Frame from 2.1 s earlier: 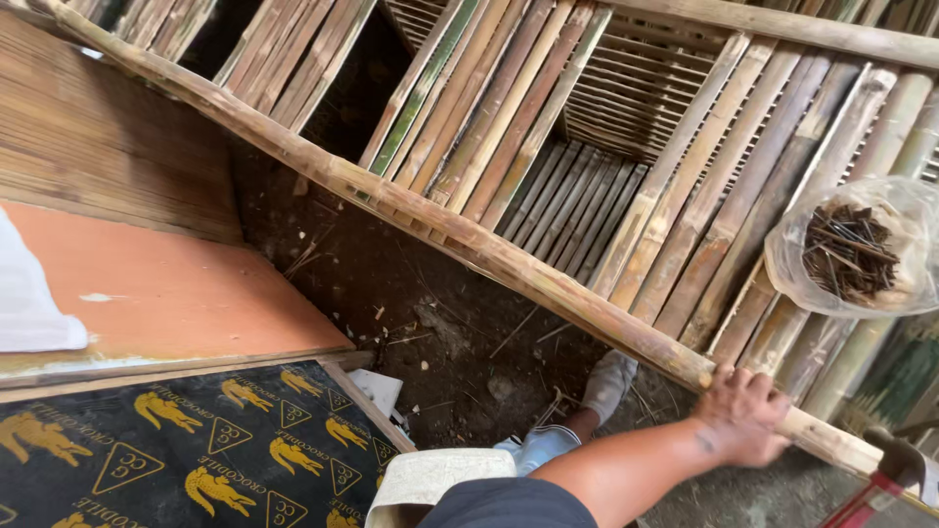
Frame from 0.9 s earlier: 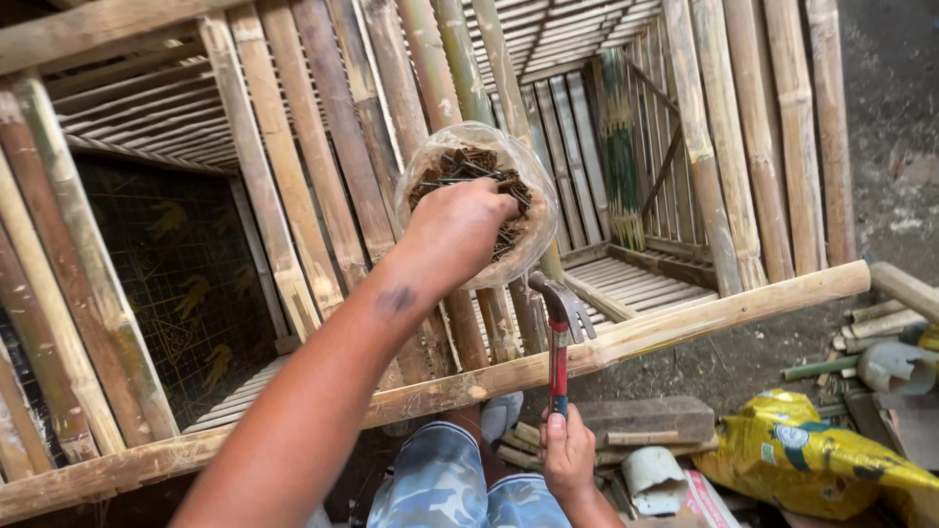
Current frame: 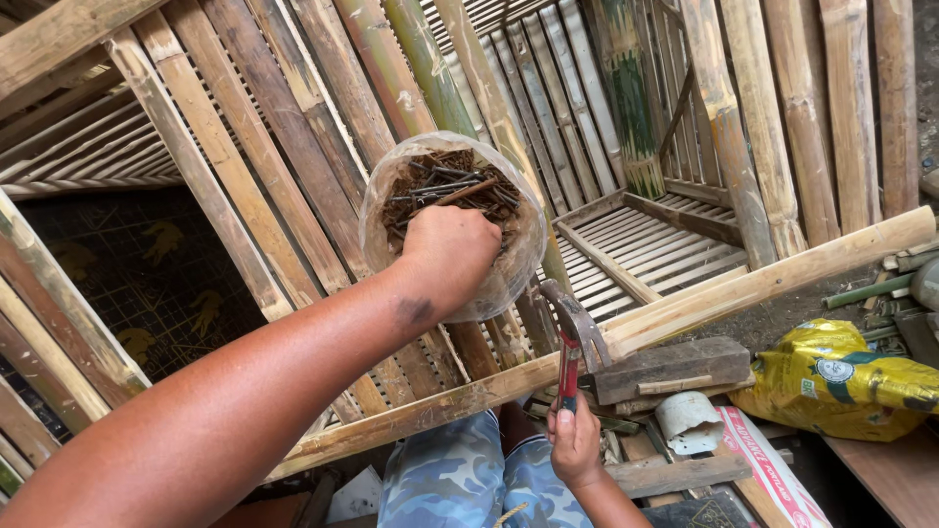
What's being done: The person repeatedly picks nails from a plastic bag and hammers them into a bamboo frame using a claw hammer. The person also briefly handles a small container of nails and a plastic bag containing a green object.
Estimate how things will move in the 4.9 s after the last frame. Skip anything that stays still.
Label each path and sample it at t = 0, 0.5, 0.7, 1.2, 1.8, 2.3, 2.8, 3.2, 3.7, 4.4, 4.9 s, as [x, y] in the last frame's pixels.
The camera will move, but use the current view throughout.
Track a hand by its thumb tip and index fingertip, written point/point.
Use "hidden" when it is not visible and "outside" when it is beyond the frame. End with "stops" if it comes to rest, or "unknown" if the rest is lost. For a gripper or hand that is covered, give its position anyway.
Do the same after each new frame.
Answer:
red-handled claw hammer: [571, 349] [561, 329] [556, 337] [543, 339] [549, 369] [551, 368] [560, 342] [516, 400] outside outside [425, 460]
metal nail: hidden hidden hidden hidden hidden hidden hidden [332, 427] [349, 438] [355, 432] [348, 442]
left hand: [464, 258]/[473, 254] [467, 228]/[467, 214] [460, 225]/[456, 192] [434, 245]/[440, 229] [461, 252]/[467, 236] [462, 271]/[460, 259] [364, 387]/[368, 363] [334, 424]/[334, 411] [350, 433]/[352, 428] [355, 426]/[359, 425] [337, 452]/[311, 425]
right hand: [564, 410]/[553, 408] [564, 399]/[557, 400] [565, 402]/[565, 396] [568, 404]/[573, 401] [565, 421]/[565, 412] [566, 419]/[565, 409] [581, 418]/[588, 418] [550, 491]/[549, 493] outside outside outside

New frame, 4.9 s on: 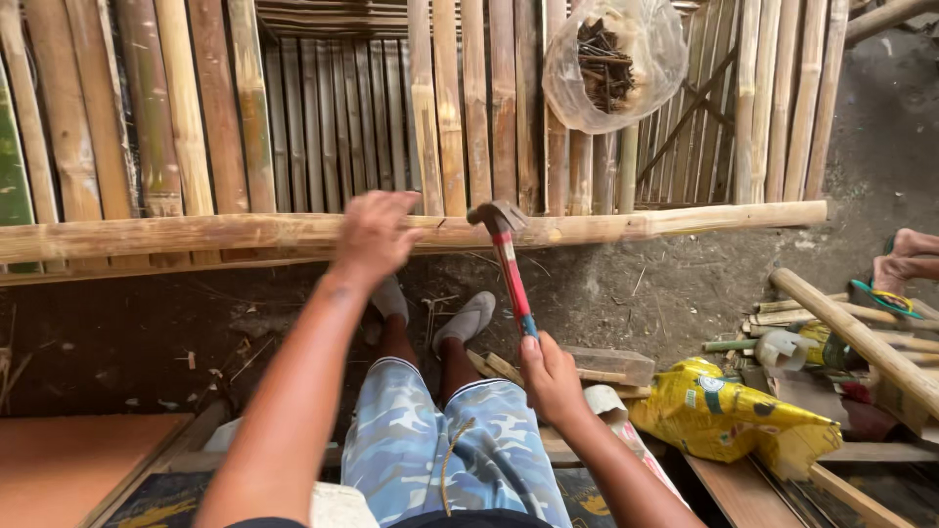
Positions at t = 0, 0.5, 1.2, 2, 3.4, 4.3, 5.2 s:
red-handled claw hammer: [506, 252] [474, 204] [446, 194] [486, 268] [528, 248] [735, 301] [680, 476]
left hand: [422, 233]/[414, 196] [328, 242]/[331, 205] [321, 236]/[329, 216] [320, 241]/[330, 221] [321, 234]/[332, 211] [323, 238]/[332, 215] [325, 243]/[330, 219]
right hand: [530, 336]/[529, 360] [504, 300]/[499, 316] [481, 286]/[475, 295] [486, 356]/[490, 364] [508, 359]/[491, 365] [562, 379]/[537, 370] [515, 396]/[506, 378]

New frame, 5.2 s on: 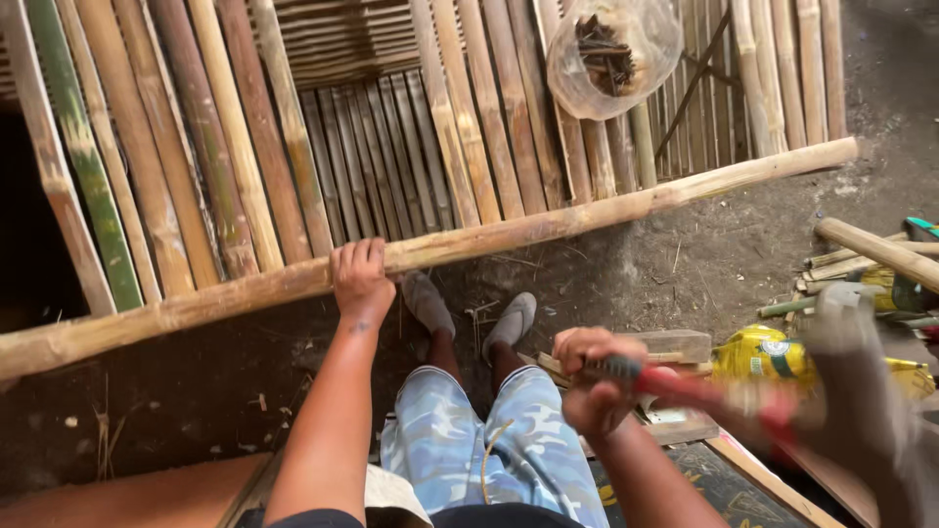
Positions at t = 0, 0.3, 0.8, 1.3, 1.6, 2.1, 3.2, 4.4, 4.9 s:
red-handled claw hammer: [763, 408] [528, 262] [615, 221] [657, 136] [663, 151] [668, 140] [643, 248] [635, 246] [630, 232]
left hand: [380, 257]/[381, 234] [399, 265]/[384, 236] [420, 248]/[392, 208] [598, 71]/[599, 71] [583, 90]/[580, 95] [632, 52]/[627, 51] [587, 213]/[592, 207] [563, 235]/[562, 201] [561, 234]/[560, 200]
right hand: [585, 360]/[572, 347] [540, 332]/[539, 341] [602, 248]/[601, 251] [630, 166]/[621, 179] [634, 170]/[626, 179] [640, 164]/[630, 173] [648, 291]/[631, 302] [631, 287]/[625, 303] [640, 285]/[627, 302]

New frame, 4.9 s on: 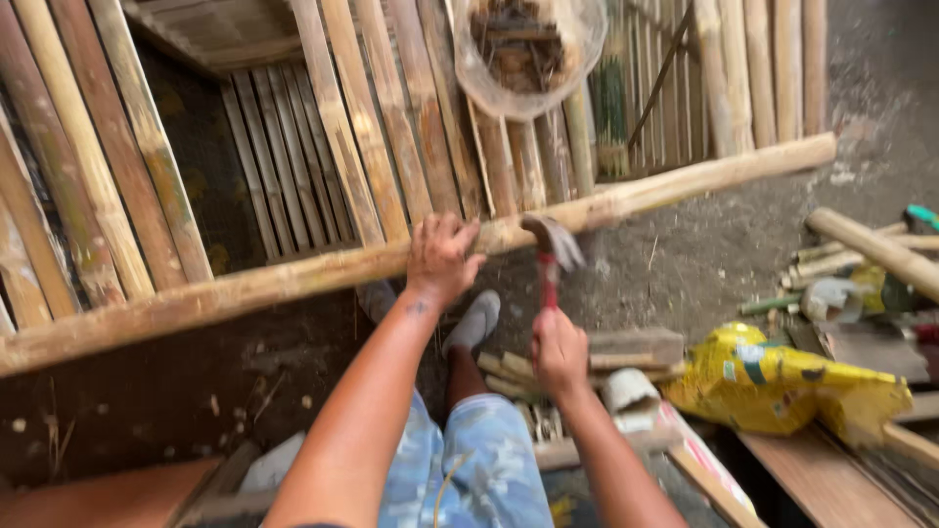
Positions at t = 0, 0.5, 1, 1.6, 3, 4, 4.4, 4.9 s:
red-handled claw hammer: [549, 264] [595, 288] [653, 383] [537, 289] [425, 212] [141, 143] [143, 141] [116, 142]
clear plastic bag of nails: [528, 47] [528, 47] [528, 47] [528, 47] [101, 135] outside stops
left hand: [482, 261]/[477, 222] [481, 262]/[477, 225] [482, 263]/[476, 227] [479, 268]/[476, 228] [154, 207]/[164, 203] outside [10, 236]/[17, 238] outside
right hand: [556, 328]/[545, 344] [568, 334]/[549, 343] [584, 369]/[563, 353] [546, 333]/[541, 345] [427, 245]/[431, 275] [127, 205]/[141, 217] [122, 203]/[140, 216] [109, 200]/[128, 218]

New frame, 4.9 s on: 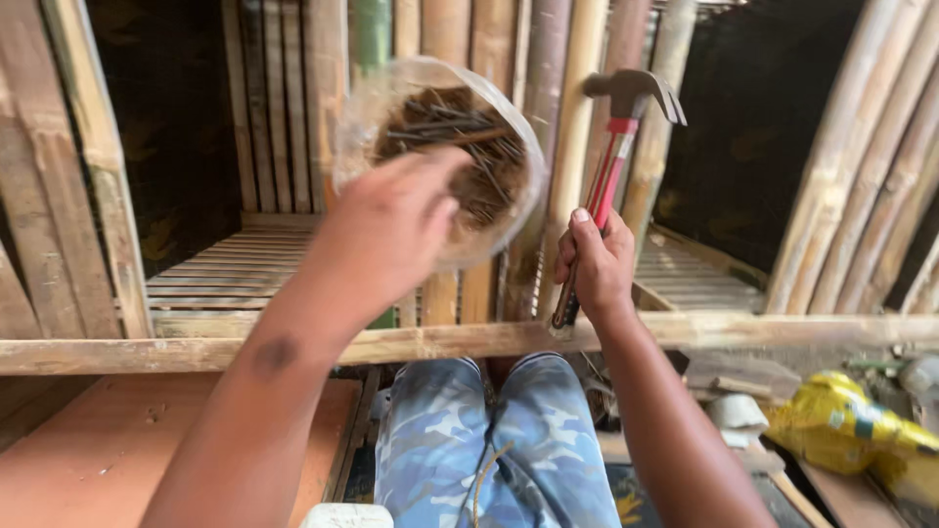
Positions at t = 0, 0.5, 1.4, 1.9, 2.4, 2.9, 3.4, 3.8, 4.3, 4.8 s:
red-handled claw hammer: [618, 147] [698, 404] [682, 438] [656, 398] [742, 492] [688, 444] [676, 395] outside [756, 441] outside
left hand: [451, 201]/[461, 172] [599, 345]/[604, 335] [609, 339]/[623, 336] [606, 336]/[619, 333] [564, 283]/[564, 273] [562, 283]/[562, 271] [558, 284]/[561, 266] [559, 282]/[564, 266] [558, 287]/[564, 270] [552, 284]/[560, 260]
right hand: [584, 210]/[580, 228] [688, 459]/[652, 449] [678, 502]/[648, 486] [664, 459]/[643, 456] outside/[675, 512] [690, 501]/[662, 491] [670, 455]/[644, 457] outside outside outside

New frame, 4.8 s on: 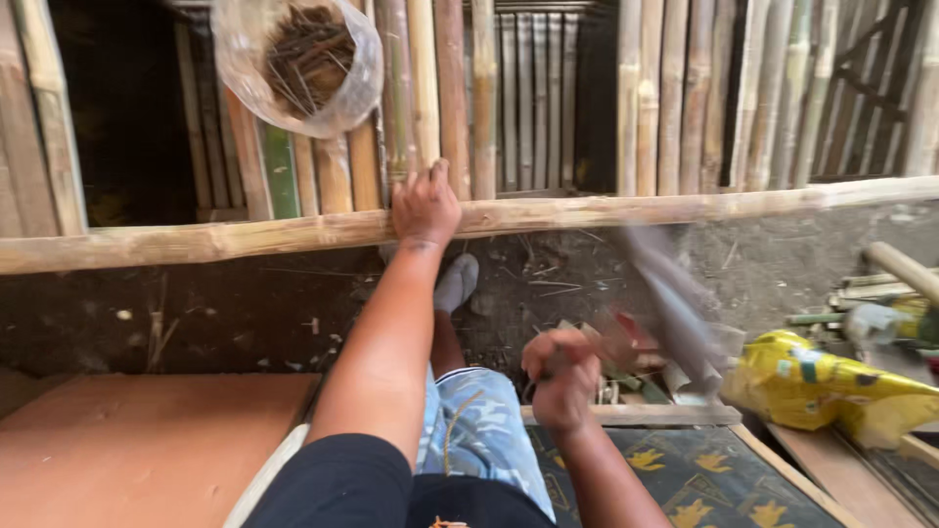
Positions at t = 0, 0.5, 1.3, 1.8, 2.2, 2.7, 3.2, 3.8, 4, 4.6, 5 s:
red-handled claw hammer: [646, 330] [652, 311] [529, 278] [475, 144] [469, 137] [482, 144] stops
left hand: [443, 195]/[446, 173] [447, 186]/[449, 166] [452, 195]/[451, 172] [305, 123]/[306, 108] [326, 81]/[338, 80] [307, 118]/[312, 127] [314, 87]/[316, 85] [300, 51]/[316, 52] [296, 77]/[307, 57] [312, 103]/[322, 100] [322, 63]/[329, 27]
right hand: [573, 369]/[550, 369] [586, 364]/[556, 368] [529, 341]/[519, 352] [420, 227]/[417, 234] [404, 209]/[408, 219] [407, 210]/[409, 220] stops

